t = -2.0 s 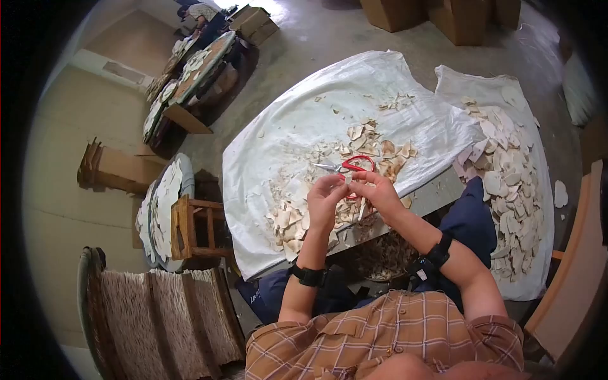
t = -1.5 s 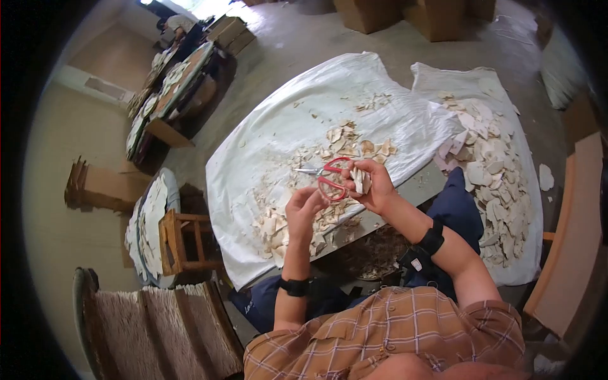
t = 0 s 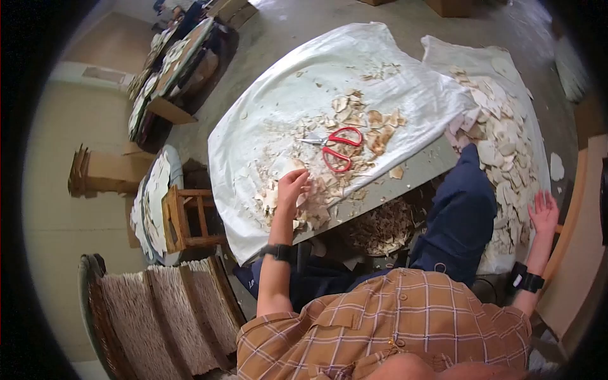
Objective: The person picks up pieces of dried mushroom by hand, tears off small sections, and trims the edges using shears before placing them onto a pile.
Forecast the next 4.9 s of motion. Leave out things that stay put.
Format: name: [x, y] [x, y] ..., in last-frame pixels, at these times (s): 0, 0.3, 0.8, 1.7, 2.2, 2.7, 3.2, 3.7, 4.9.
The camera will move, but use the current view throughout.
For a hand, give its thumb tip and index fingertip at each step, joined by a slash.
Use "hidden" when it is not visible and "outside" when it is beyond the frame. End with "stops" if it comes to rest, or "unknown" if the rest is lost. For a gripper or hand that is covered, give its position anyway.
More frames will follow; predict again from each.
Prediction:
red-handled shears: [329, 143] [329, 145] [363, 131] [381, 128] stops
handful of small mushroom bits: hidden hidden hidden hidden [356, 139] [380, 125] [377, 135] [371, 144] [374, 140]
left hand: [306, 173]/[307, 171] [328, 161]/[327, 161] [356, 146]/[360, 148] [324, 123]/[322, 123] [350, 143]/[353, 143] [353, 143]/[354, 142] [301, 122]/[297, 123] [335, 134]/[335, 132] [291, 130]/[292, 129]
right hand: [549, 195]/[545, 190] [496, 124]/[475, 106] [369, 124]/[359, 121] [367, 131]/[363, 128] [358, 132]/[355, 136] [381, 112]/[376, 116] [369, 118]/[365, 124] [362, 125]/[355, 132] [365, 127]/[358, 129]

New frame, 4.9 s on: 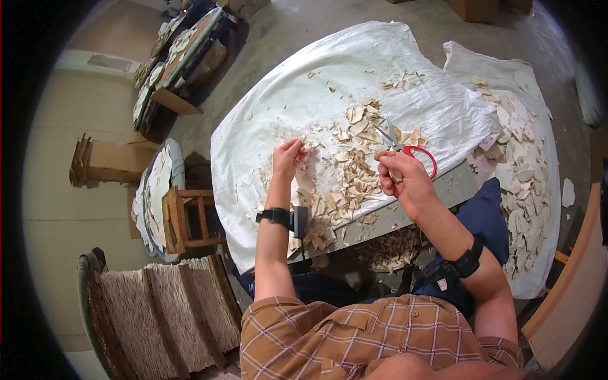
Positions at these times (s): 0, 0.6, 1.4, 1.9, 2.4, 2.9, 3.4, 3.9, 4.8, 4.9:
handful of small mushroom bits: [395, 175] [389, 180] [384, 194] [384, 188] [384, 182] [388, 181] [384, 183] [386, 180] hidden hidden
small brown-edged mushroom chip: hidden hidden hidden hidden hidden hidden hidden [337, 152] [366, 161] [366, 161]
left hand: [298, 141]/[300, 140] [308, 150]/[303, 148] [361, 180]/[363, 178] [352, 190]/[355, 189] [365, 174]/[367, 177] [334, 135]/[333, 132] [324, 133]/[329, 133] [339, 140]/[342, 140] [362, 167]/[365, 166] [363, 166]/[364, 165]
right hand: [386, 158]/[377, 159] [379, 165]/[374, 164] [369, 176]/[368, 176] [366, 183]/[364, 185] [381, 161]/[375, 171] [380, 161]/[372, 166] [377, 167]/[369, 166] [380, 161]/[375, 161] [372, 161]/[368, 172] [372, 163]/[369, 173]

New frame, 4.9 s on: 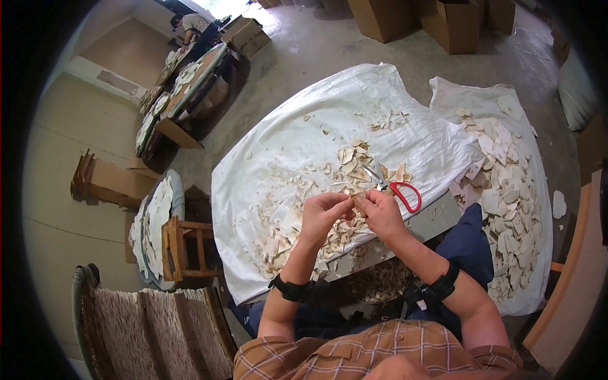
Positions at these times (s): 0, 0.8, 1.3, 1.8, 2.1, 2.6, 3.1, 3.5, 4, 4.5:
handful of small mushroom bits: hidden hidden hidden hidden hidden hidden [377, 202] [374, 207] [373, 213] [369, 217]
small brown-edged mushroom chip: [352, 197] [361, 193] [367, 191] [354, 200] [353, 212] [351, 215] hidden hidden hidden hidden
left hand: [350, 201]/[351, 200] [355, 195]/[356, 195] [341, 182]/[342, 179] [347, 204]/[349, 201] [346, 215]/[347, 213] [345, 216]/[343, 215] [334, 193]/[332, 189] [319, 185]/[323, 182] [336, 221]/[333, 217] [319, 214]/[320, 211]
right hand: [357, 198]/[356, 207] [363, 194]/[362, 200] [364, 192]/[363, 204] [356, 204]/[361, 211] [356, 214]/[361, 219] [355, 217]/[361, 222] [375, 183]/[368, 194] [368, 189]/[359, 188] [360, 195]/[354, 193] [356, 203]/[351, 201]

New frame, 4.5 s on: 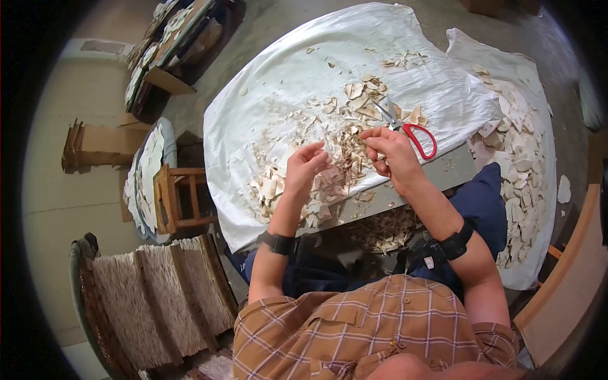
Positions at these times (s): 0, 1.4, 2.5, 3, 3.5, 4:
handful of small mushroom bits: [385, 160] [373, 165] [366, 182] [362, 184] hidden hidden
large brown-spotted mushroom slice: [294, 159] [294, 159] [294, 164] [309, 159] [328, 180] [326, 161]
left hand: [324, 152]/[324, 149] [331, 178]/[335, 183] [295, 166]/[290, 165] [302, 157]/[301, 144] [325, 172]/[329, 170] [293, 160]/[306, 150]
right hand: [370, 141]/[364, 139] [367, 142]/[357, 152] [351, 167]/[344, 167] [346, 166]/[341, 170] [344, 170]/[343, 169] [353, 161]/[351, 164]

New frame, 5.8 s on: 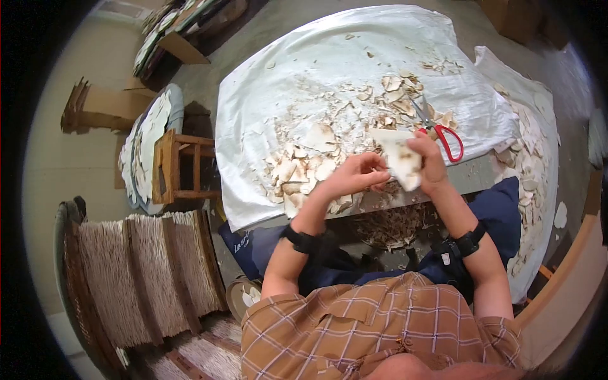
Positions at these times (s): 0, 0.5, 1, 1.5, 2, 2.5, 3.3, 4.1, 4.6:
large brown-spotted mushroom slice: [399, 157] [417, 150] [396, 165] [400, 189] [408, 204] [402, 199] [405, 210] [401, 205] [400, 206]
small pale mushroom slice: hidden hidden [337, 142] [373, 165] [378, 174] [377, 170] [369, 170] stops
left hand: [387, 176]/[389, 170] [324, 170]/[319, 161] [339, 148]/[339, 147] [364, 169]/[368, 166] [374, 179]/[379, 160] [375, 172]/[376, 161] [378, 176]/[376, 155] [375, 183]/[376, 160] [374, 173]/[374, 158]
right hand: [411, 139]/[403, 133] [419, 131]/[408, 134] [395, 157]/[385, 141] [385, 164]/[377, 162] [395, 177]/[388, 175] [386, 170]/[393, 168] [388, 179]/[389, 172] [389, 169]/[386, 162] [389, 171]/[395, 173]

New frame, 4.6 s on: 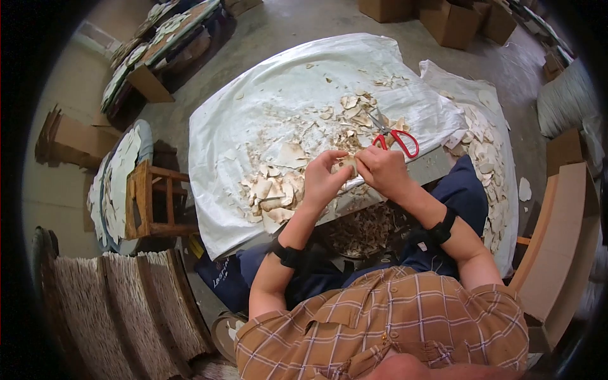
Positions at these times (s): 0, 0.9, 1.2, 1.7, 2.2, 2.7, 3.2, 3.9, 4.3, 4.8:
small pale mushroom slice: [346, 166] [350, 166] [351, 166] [337, 159] [349, 164] [333, 157] [348, 165] [348, 160] [348, 166] [342, 165]
left hand: [347, 168]/[345, 157] [352, 172]/[348, 152] [353, 170]/[350, 153] [337, 158]/[330, 144] [351, 165]/[345, 147] [335, 160]/[329, 145] [352, 167]/[348, 154] [347, 166]/[346, 148] [347, 168]/[344, 155] [344, 162]/[342, 160]

